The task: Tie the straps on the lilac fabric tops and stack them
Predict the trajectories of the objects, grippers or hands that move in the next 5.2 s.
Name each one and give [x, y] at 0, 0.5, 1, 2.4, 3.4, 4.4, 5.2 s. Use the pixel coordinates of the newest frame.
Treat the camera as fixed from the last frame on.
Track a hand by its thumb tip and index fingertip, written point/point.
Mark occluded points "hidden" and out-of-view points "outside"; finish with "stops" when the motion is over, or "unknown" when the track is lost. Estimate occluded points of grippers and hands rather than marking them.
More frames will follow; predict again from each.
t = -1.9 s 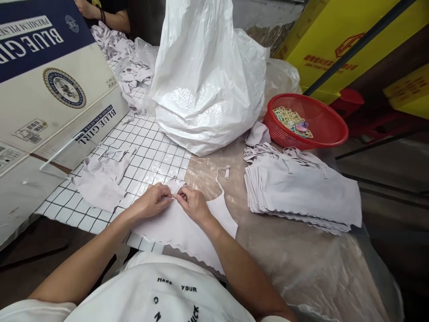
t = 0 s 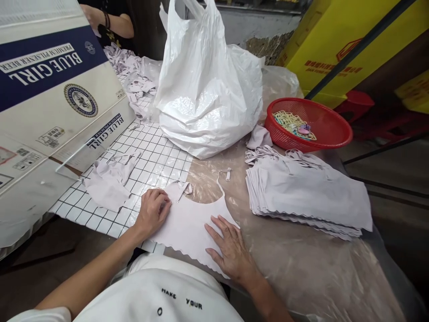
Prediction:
lilac fabric top: [188, 224] [187, 237] [188, 233] [190, 231] [191, 231] [192, 227] [190, 232]
left hand: [168, 202]/[169, 203] [221, 220]/[228, 214] [218, 220]/[228, 209] [224, 203]/[231, 207] [225, 200]/[229, 205] [215, 191]/[219, 193] [208, 215]/[206, 215]
right hand: [210, 244]/[205, 225] [220, 185]/[217, 186] [244, 248]/[234, 240] [225, 206]/[221, 211] [224, 209]/[223, 215] [242, 262]/[235, 266] [215, 211]/[217, 211]

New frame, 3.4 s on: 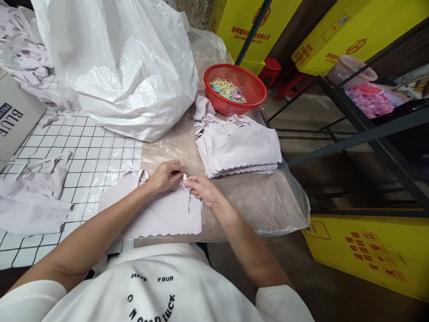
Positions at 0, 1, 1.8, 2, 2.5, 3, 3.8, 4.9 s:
left hand: [182, 173]/[187, 176] [173, 168]/[178, 169] [171, 192]/[170, 193] [172, 193]/[171, 194] [172, 192]/[170, 196] [170, 193]/[167, 196] stops
right hand: [180, 182]/[182, 187] [195, 219]/[195, 224] [176, 186]/[178, 186] [176, 188]/[179, 188] [175, 188]/[178, 190] [172, 188]/[175, 190] [170, 189]/[177, 192] [170, 190]/[180, 193]

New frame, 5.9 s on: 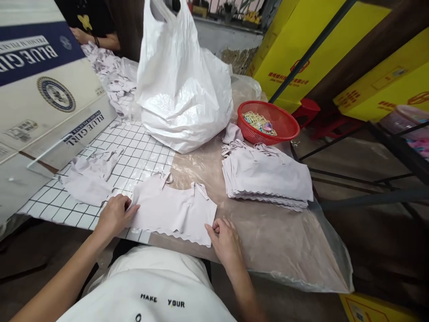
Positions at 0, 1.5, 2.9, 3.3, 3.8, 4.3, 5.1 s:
lilac fabric top: [173, 210] [163, 73] [170, 87] [155, 91] [157, 86] stops
lilac fabric top: [89, 177] [89, 177] [89, 177] [89, 177] [89, 177] [114, 181] [132, 170]
left hand: [136, 204]/[127, 209] [141, 61]/[138, 60] [155, 75]/[157, 69] [180, 86]/[182, 76] [108, 104]/[111, 104] [122, 198]/[133, 183] [85, 157]/[94, 152]
right hand: [207, 223]/[214, 232] [176, 42]/[175, 35] [173, 75]/[173, 68] [166, 70]/[165, 69] [167, 73]/[166, 70] [133, 190]/[126, 188] [156, 165]/[163, 169]

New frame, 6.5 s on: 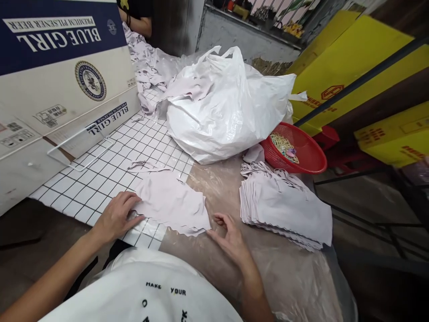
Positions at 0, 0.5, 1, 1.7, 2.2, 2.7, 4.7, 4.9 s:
lilac fabric top: [171, 203] [165, 202] [168, 202] [176, 205] [199, 210] [194, 204] [183, 221] [185, 223]
left hand: [141, 211]/[141, 202] [125, 207]/[129, 205] [122, 206]/[120, 206] [125, 212]/[126, 204] [155, 177]/[154, 178] [170, 169]/[160, 177] [150, 214]/[140, 222] [148, 215]/[134, 227]
right hand: [209, 228]/[211, 217] [208, 226]/[204, 220] [217, 222]/[213, 211] [229, 225]/[221, 221] [242, 213]/[236, 209] [235, 203]/[232, 208] [219, 240]/[220, 241] [217, 239]/[218, 239]

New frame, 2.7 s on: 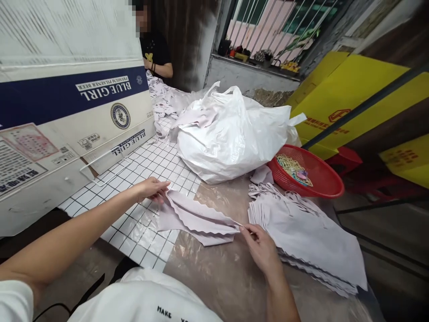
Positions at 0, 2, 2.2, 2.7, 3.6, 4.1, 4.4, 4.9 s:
lilac fabric top: [198, 219] [181, 238] [183, 239] [184, 238] [186, 240] [181, 242] [182, 241] [188, 244]
left hand: [177, 186]/[168, 193] [156, 230]/[145, 238] [154, 230]/[140, 242] [147, 227]/[147, 220] [214, 249]/[222, 234] [213, 250]/[223, 231] [214, 249]/[224, 232] [220, 233]/[222, 230]
right hand: [240, 225]/[238, 231] [224, 265]/[226, 267] [223, 264]/[224, 266] [224, 254]/[226, 242] [205, 211]/[203, 212] [222, 289]/[215, 290] [243, 307]/[230, 306] [237, 224]/[235, 217]

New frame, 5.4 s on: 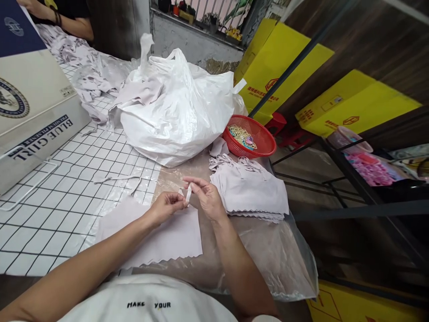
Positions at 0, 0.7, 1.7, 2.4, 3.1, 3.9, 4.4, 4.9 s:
left hand: [192, 202]/[186, 206] [189, 201]/[184, 204] [184, 207]/[181, 214] [181, 198]/[179, 205] [168, 212]/[170, 213] stops
right hand: [189, 182]/[184, 179] [195, 181]/[193, 179] [183, 174]/[179, 171] [177, 200]/[181, 199] [175, 206]/[176, 208] [172, 209]/[174, 212] stops

